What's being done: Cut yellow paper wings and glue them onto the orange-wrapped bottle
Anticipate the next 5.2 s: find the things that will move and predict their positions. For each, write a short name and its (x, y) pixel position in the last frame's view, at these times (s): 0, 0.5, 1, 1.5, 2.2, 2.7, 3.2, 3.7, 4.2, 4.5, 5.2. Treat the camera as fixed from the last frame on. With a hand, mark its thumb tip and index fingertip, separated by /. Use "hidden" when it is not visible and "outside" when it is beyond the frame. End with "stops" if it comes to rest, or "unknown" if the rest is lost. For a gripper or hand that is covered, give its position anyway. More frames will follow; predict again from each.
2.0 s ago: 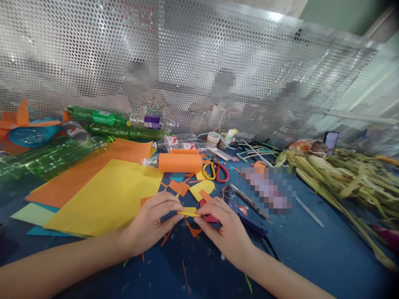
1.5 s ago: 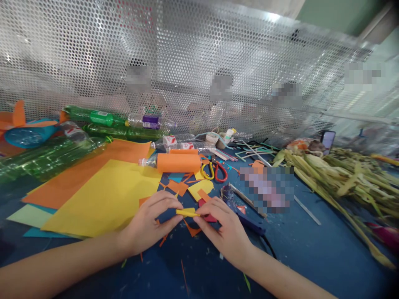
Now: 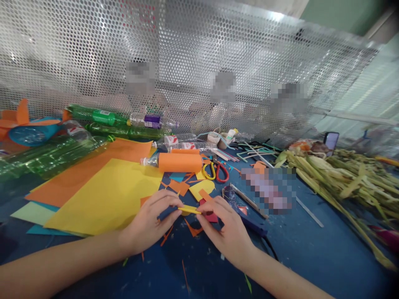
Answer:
orange-wrapped plastic bottle: (179, 163) (179, 163) (179, 163) (179, 161) (207, 180) (206, 175) (204, 182) (197, 173) (190, 162) (189, 161) (195, 164)
yellow paper wing: (190, 210) (190, 213) (195, 206) (193, 237) (193, 230) (195, 230) (189, 229) (190, 246) stops
blue hot glue gun: (246, 217) (246, 217) (246, 217) (246, 217) (246, 217) (246, 217) (246, 217) (237, 212) (232, 209) (225, 191) (197, 217)
left hand: (178, 209)/(183, 209) (179, 213)/(182, 213) (172, 174)/(175, 168) (160, 173)/(164, 149) (182, 203)/(185, 171) (184, 196)/(189, 166) (178, 198)/(183, 171) (179, 188)/(181, 168) (176, 177)/(174, 161) (174, 173)/(175, 163) (177, 179)/(180, 163)
right hand: (201, 215)/(198, 216) (201, 214)/(200, 218) (212, 203)/(208, 203) (196, 211)/(197, 216) (197, 203)/(197, 212) (198, 203)/(198, 211) (195, 204)/(194, 208) (212, 208)/(208, 206) (245, 219)/(238, 212) (227, 202)/(222, 194) (195, 224)/(196, 216)

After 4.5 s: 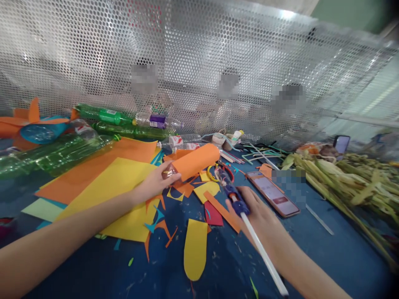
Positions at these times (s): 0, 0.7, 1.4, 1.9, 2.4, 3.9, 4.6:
orange-wrapped plastic bottle: (195, 162) (201, 166) stops
blue hot glue gun: (233, 194) (205, 221) (208, 215) (204, 217) (210, 215) (213, 212) (214, 214)
right hand: (234, 206)/(229, 197) (201, 227)/(202, 219) (203, 220)/(206, 210) (203, 223)/(203, 218) (206, 219)/(211, 219) (208, 215)/(213, 218) (214, 221)/(214, 217)

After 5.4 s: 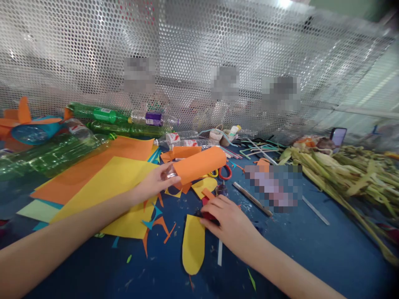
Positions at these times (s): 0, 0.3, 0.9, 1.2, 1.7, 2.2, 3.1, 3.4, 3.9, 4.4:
orange-wrapped plastic bottle: (198, 165) (198, 165) (214, 175) (212, 174) (213, 174) (215, 177) (216, 177) (216, 177) (215, 176) (217, 178)
yellow paper wing: (193, 244) (193, 244) (201, 216) (194, 208) (217, 223) (218, 225) (219, 223) (219, 224) (217, 221) (215, 223)
blue hot glue gun: (231, 215) (240, 217) stops
left hand: (181, 177)/(184, 161) (181, 177)/(185, 161) (190, 188)/(192, 168) (191, 188)/(191, 171) (191, 189)/(191, 170) (194, 194)/(189, 170) (193, 197)/(192, 172) (194, 199)/(192, 170) (194, 199)/(192, 171) (193, 192)/(195, 174)
right hand: (203, 218)/(202, 215) (203, 224)/(200, 219) (209, 205)/(208, 201) (212, 199)/(210, 199) (212, 198)/(207, 201) (212, 197)/(212, 204) (212, 195)/(212, 203) (213, 195)/(213, 203) (213, 195)/(212, 202) (207, 199)/(208, 205)

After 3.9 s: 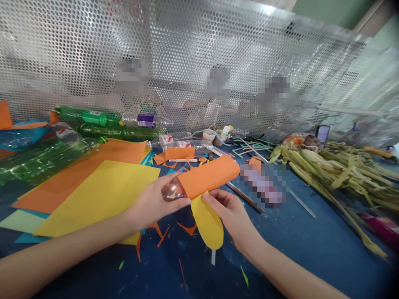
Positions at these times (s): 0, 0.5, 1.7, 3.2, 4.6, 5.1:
orange-wrapped plastic bottle: (206, 176) (208, 178) (199, 174) (178, 181) hidden (163, 173)
yellow paper wing: (208, 221) (207, 223) (212, 204) (195, 159) hidden (164, 148)
blue hot glue gun: (229, 216) (229, 216) (229, 216) (229, 216) (220, 209) (218, 194)
left hand: (186, 200)/(184, 172) (185, 194)/(187, 175) (190, 205)/(187, 176) (159, 170)/(163, 168) unknown
right hand: (204, 195)/(203, 202) (199, 200)/(200, 206) (221, 178)/(215, 178) (218, 181)/(213, 179) (228, 221)/(227, 210) (215, 204)/(212, 195)

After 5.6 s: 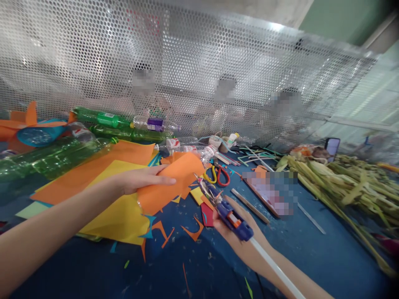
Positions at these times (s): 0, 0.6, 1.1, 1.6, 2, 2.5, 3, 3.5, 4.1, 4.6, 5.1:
blue hot glue gun: (229, 214) (219, 217) (225, 210) (229, 206) (220, 217) (230, 206) (217, 219) (227, 209) (225, 207) (232, 221) hidden
right hand: (213, 218)/(216, 217) (207, 223)/(205, 213) (213, 215)/(214, 215) (217, 210)/(216, 209) (210, 219)/(209, 217) (219, 210)/(218, 209) (208, 222)/(210, 222) (216, 211)/(216, 212) (224, 216)/(224, 209) (227, 210)/(227, 207) (205, 199)/(194, 188)

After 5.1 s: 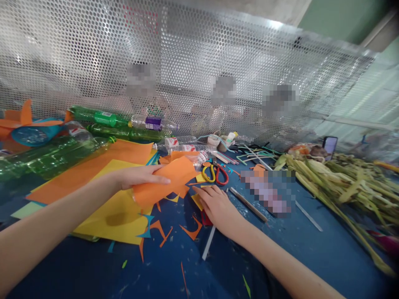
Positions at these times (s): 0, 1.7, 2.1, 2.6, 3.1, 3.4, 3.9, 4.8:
orange-wrapped plastic bottle: (167, 181) hidden (175, 195) (175, 197) (176, 197) (176, 197) (177, 197) (173, 178)
yellow paper wing: hidden hidden (184, 171) (184, 172) (184, 171) (184, 170) (184, 169) (177, 152)
yellow paper wing: (198, 200) (212, 219) (210, 219) (210, 219) (214, 220) (213, 214) (212, 217) (205, 191)
right hand: (204, 197)/(193, 187) (206, 193)/(210, 201) (207, 193)/(210, 202) (207, 193)/(211, 201) (205, 193)/(210, 201) (207, 191)/(209, 196) (205, 195)/(204, 200) (214, 192)/(199, 198)

